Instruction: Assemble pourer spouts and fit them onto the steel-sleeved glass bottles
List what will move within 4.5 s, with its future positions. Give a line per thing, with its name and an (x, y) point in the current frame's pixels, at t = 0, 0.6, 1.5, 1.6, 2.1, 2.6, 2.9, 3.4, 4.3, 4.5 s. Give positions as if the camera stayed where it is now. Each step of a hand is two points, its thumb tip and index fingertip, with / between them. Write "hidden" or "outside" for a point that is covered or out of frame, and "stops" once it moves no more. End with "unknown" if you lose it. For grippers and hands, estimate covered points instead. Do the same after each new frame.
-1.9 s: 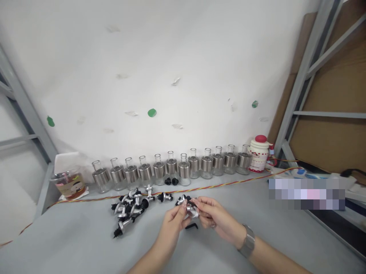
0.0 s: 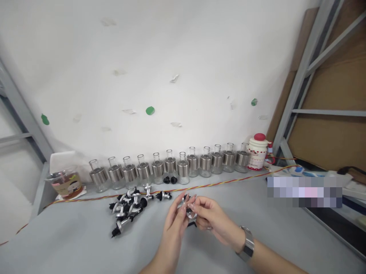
left hand: (183, 207)/(185, 194) (184, 204)/(191, 197) (186, 204)/(192, 198) (186, 204)/(192, 198) (188, 205)/(189, 197) (188, 204)/(191, 202) stops

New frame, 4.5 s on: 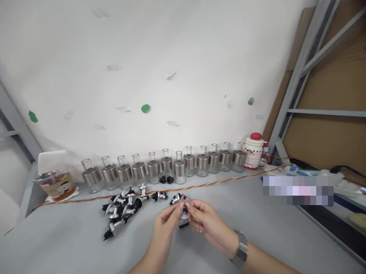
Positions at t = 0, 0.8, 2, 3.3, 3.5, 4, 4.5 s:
silver pourer spout: (185, 213) (185, 214) (185, 215) (180, 206) (181, 206) stops
left hand: (183, 206)/(186, 201) (184, 206)/(187, 201) (184, 206)/(187, 201) (171, 198)/(177, 196) (173, 198)/(176, 197) (173, 199)/(179, 197) (173, 195)/(183, 195)
right hand: (190, 203)/(193, 214) (189, 202)/(192, 212) (187, 204)/(191, 213) (181, 213)/(181, 204) (182, 212)/(182, 204) stops

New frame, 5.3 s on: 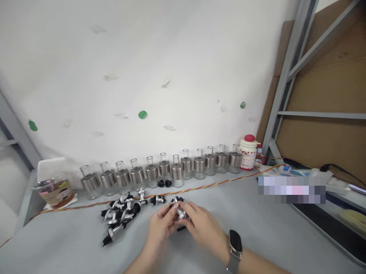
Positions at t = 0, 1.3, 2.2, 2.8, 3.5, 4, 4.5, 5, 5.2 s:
silver pourer spout: (181, 213) (181, 212) (162, 201) (162, 201) (161, 201) (167, 201) (173, 206) stops
black rubber stopper: (168, 183) (168, 183) (168, 183) (168, 183) (177, 187) (187, 196) (181, 208) stops
left hand: (178, 206)/(180, 204) (176, 209)/(179, 207) (161, 195)/(162, 198) (158, 197)/(159, 202) (159, 195)/(161, 201) (165, 197)/(168, 202) (170, 200)/(173, 202) (171, 203)/(173, 207) (171, 202)/(172, 212)
right hand: (183, 219)/(177, 206) (181, 218)/(178, 200) (185, 210)/(180, 200) (181, 192)/(173, 186) (177, 188)/(175, 186) (186, 198)/(190, 194) (182, 212)/(185, 199) (186, 211)/(181, 205) (184, 210)/(179, 202)

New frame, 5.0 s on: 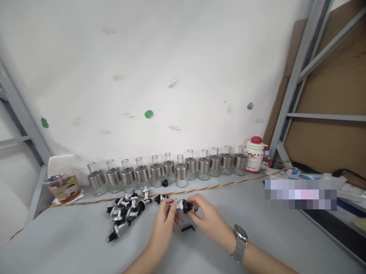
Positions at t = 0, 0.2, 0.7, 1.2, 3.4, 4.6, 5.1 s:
silver pourer spout: (180, 205) (178, 206) (179, 205) (183, 208) (182, 221) hidden hidden
black rubber stopper: (188, 206) (185, 206) (185, 205) (188, 205) (194, 219) hidden hidden
left hand: (176, 202)/(178, 207) (176, 201)/(177, 211) (177, 202)/(179, 211) (186, 211)/(187, 215) unknown
right hand: (192, 212)/(187, 205) (189, 210)/(185, 202) (188, 203)/(188, 202) (191, 199)/(192, 207) (204, 230)/(200, 223) unknown

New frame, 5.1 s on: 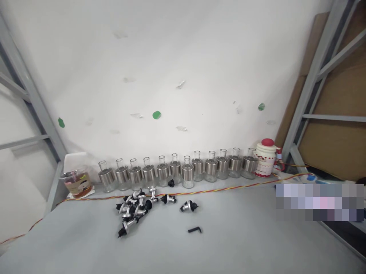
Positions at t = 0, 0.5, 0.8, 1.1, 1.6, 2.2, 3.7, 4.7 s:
silver pourer spout: hidden (190, 204) (190, 203) (189, 206) (186, 209) (191, 214) (191, 211) (188, 211)
black rubber stopper: hidden (200, 201) (197, 200) (195, 207) (187, 212) (193, 220) (192, 217) (189, 214)

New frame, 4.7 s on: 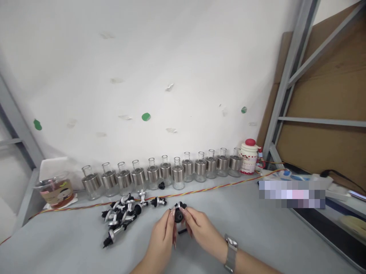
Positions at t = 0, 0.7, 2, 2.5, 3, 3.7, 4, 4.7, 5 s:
black rubber stopper: (178, 217) (180, 218) (183, 224) (183, 224) (183, 223) (185, 229) (185, 232) (182, 221) (174, 213)
left hand: (175, 214)/(179, 227) (181, 219)/(182, 229) (181, 216)/(187, 220) (185, 228)/(183, 218) (185, 227)/(183, 215) (179, 225)/(183, 230) (178, 227)/(183, 234) (178, 215)/(182, 226) (171, 208)/(175, 226)
right hand: (183, 209)/(186, 225) (185, 209)/(184, 221) (181, 211)/(177, 220) (187, 205)/(185, 215) (187, 202)/(178, 201) (182, 214)/(176, 218) (182, 214)/(178, 221) (186, 205)/(178, 221) (188, 204)/(188, 227)

